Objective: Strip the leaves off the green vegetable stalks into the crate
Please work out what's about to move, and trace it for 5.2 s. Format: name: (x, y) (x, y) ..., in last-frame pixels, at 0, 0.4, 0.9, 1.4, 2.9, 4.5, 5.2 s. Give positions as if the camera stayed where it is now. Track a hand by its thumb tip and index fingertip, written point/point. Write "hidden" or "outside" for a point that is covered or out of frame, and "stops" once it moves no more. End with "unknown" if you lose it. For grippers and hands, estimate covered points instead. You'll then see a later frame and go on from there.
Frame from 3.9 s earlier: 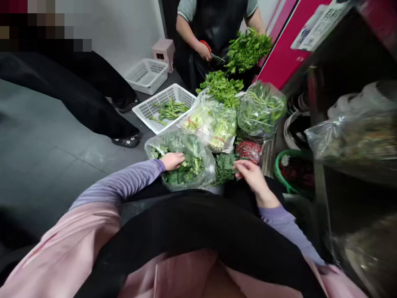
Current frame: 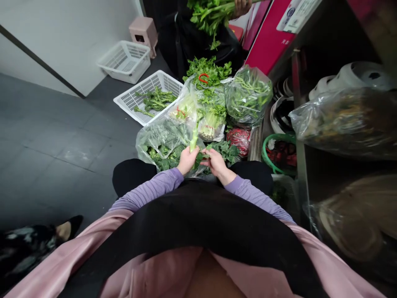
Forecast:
thick broccolini stalk with wide head: hidden hidden hidden hidden (187, 136) (194, 137) (195, 140)
right hand: (203, 150)/(203, 152) (213, 147)/(210, 152) (219, 136)/(219, 137) (204, 157)/(205, 158) (206, 152)/(209, 154) (208, 135)/(211, 140) (203, 138)/(209, 144)

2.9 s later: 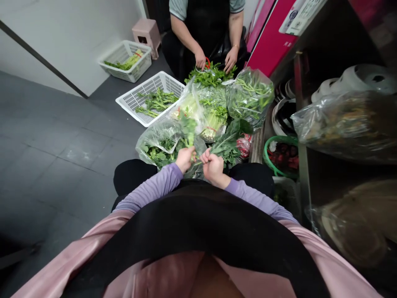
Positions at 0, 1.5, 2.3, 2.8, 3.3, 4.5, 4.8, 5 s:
thick broccolini stalk with wide head: (189, 137) (195, 137) (197, 141) (197, 133) (193, 133) (201, 134) (197, 136) (197, 139)
long dark green leaf: hidden (231, 114) (224, 115) (216, 123) (218, 151) hidden hidden hidden
left hand: (195, 145)/(191, 149) (195, 152)/(192, 152) (203, 151)/(197, 151) (202, 152)/(198, 149) (191, 150)/(192, 149) (200, 158)/(197, 155) (198, 158)/(195, 155) (201, 156)/(196, 156)
right hand: (207, 154)/(210, 155) (209, 136)/(212, 141) (205, 139)/(210, 145) (199, 141)/(202, 148) (210, 147)/(214, 149) (207, 148)/(207, 143) (194, 158)/(197, 161) (208, 149)/(207, 152)

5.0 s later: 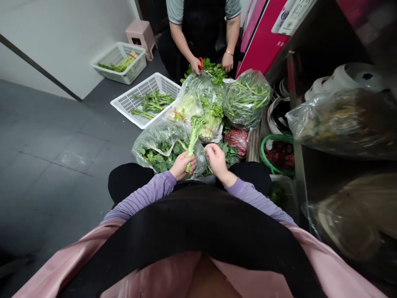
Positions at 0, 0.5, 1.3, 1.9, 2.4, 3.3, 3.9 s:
thick broccolini stalk with wide head: (194, 140) (202, 142) (183, 129) (210, 135) (212, 145) (206, 135) (212, 137)
small broccolini florets: hidden hidden hidden hidden (230, 143) (219, 149) (231, 152)
left hand: (198, 157)/(194, 157) (202, 162)/(196, 160) (194, 150)/(190, 147) (208, 155)/(206, 155) (206, 159)/(219, 164) (212, 154)/(209, 158) (213, 156)/(220, 158)
right hand: (205, 150)/(204, 153) (205, 140)/(210, 137) (200, 150)/(203, 148) (208, 162)/(209, 161) (228, 137)/(227, 137) (211, 150)/(212, 150) (229, 143)/(230, 150)

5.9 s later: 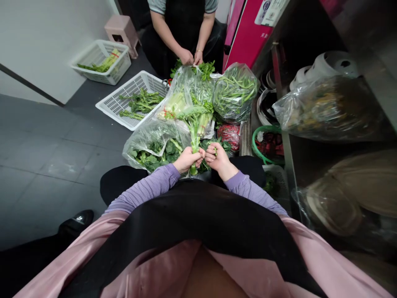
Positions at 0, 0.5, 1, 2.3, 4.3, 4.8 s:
thick broccolini stalk with wide head: (195, 137) (204, 141) (193, 141) (198, 137) (188, 134) hidden
small broccolini florets: (214, 150) (220, 136) (207, 147) hidden hidden hidden
left hand: (207, 154)/(204, 156) (204, 154)/(198, 158) (202, 151)/(196, 155) (195, 151)/(193, 144) (192, 138)/(187, 138) (183, 140)/(183, 141)
right hand: (208, 143)/(213, 151) (211, 135)/(213, 138) (204, 143)/(208, 148) (203, 134)/(207, 137) unknown

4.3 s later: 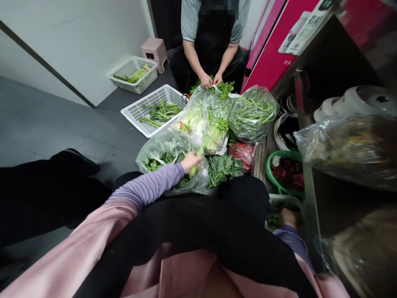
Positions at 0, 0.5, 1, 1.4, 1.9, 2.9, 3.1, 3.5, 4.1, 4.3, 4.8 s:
slender broccolini stalk: hidden hidden hidden (198, 166) (212, 162) (201, 162) (201, 163) (211, 166) (202, 164) (206, 167) (204, 167)
gray-green leaf with thin stem: hidden hidden hidden (212, 141) (239, 152) (248, 150) (236, 167) hidden hidden hidden hidden
left hand: (205, 153)/(201, 153) (196, 153)/(196, 153) (195, 149)/(196, 153) (195, 187)/(193, 182) (212, 173)/(206, 176) (201, 163)/(203, 175) (202, 166)/(203, 177) (209, 179)/(203, 178) (201, 166)/(201, 176) stops

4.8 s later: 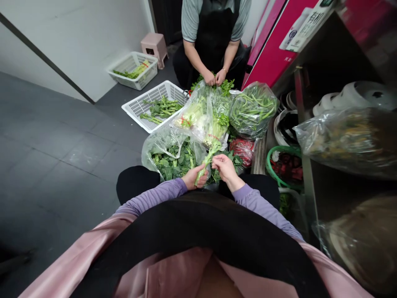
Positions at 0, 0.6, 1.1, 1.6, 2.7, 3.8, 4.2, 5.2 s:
slender broccolini stalk: (207, 161) (206, 152) (209, 159) (217, 164) (214, 164) (206, 162) (211, 162) (176, 121)
left hand: (204, 162)/(204, 172) (210, 160)/(206, 160) (212, 169)/(208, 168) (214, 178)/(212, 176) (213, 177)/(210, 175) (208, 174)/(205, 174) (205, 173)/(204, 166) (178, 116)/(178, 122)
right hand: (211, 160)/(214, 160) (214, 167)/(214, 166) (220, 158)/(220, 158) (226, 154)/(229, 160) (225, 154)/(230, 156) (209, 169)/(214, 170) (222, 155)/(223, 156) (267, 161)/(268, 159)

